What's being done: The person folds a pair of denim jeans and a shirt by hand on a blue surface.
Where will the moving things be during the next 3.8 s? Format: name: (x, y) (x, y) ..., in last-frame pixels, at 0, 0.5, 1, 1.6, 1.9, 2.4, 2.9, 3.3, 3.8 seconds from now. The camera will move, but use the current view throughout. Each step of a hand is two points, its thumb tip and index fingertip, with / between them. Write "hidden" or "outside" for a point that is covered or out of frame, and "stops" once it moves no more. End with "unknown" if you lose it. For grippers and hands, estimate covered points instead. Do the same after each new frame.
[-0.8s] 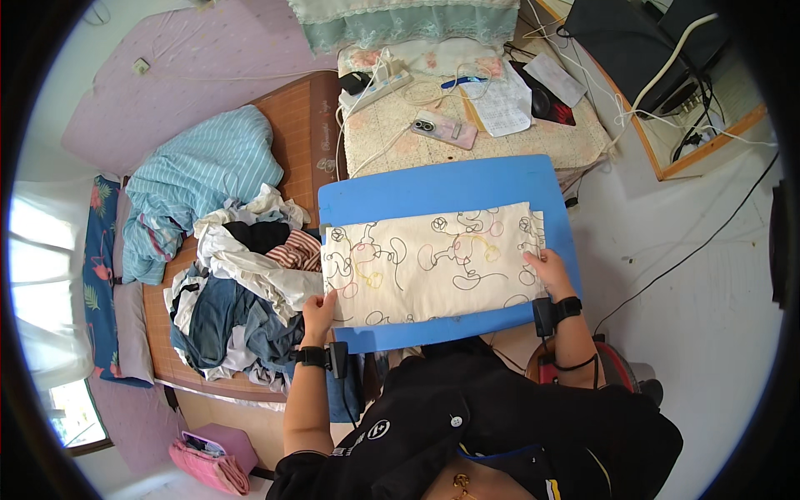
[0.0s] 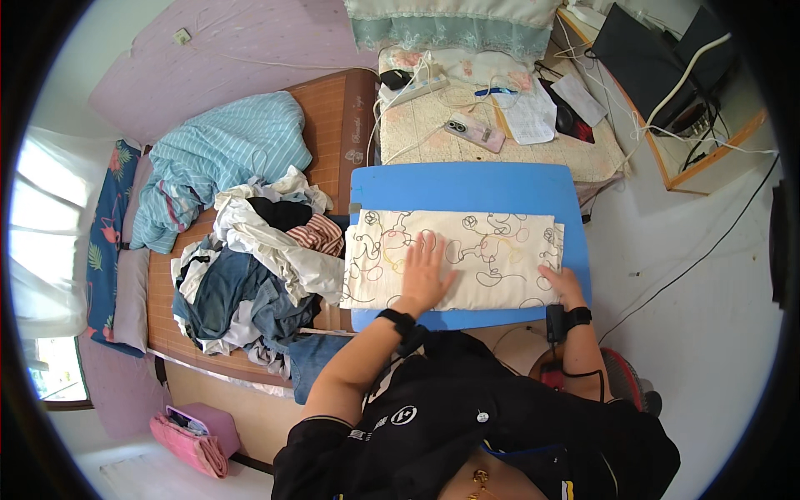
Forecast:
cream cartoon-print shirt: (452, 260) (471, 240) (442, 235) (427, 242) (430, 237) (438, 227) (424, 249) (291, 355) (285, 393)
left hand: (454, 271)/(441, 238) (497, 275)/(488, 235) (351, 256)/(373, 262) (382, 264)/(379, 269) (374, 255)/(369, 251) (414, 235)/(391, 214) (392, 253)/(381, 260) (279, 379)/(284, 376) (299, 420)/(294, 423)
right hand: (543, 268)/(549, 269) (568, 243)/(567, 225) (391, 259)/(399, 231) (482, 259)/(482, 248) (458, 239)/(460, 216) (484, 207)/(490, 187) (455, 253)/(454, 248) (302, 333)/(300, 324) (292, 371)/(285, 362)

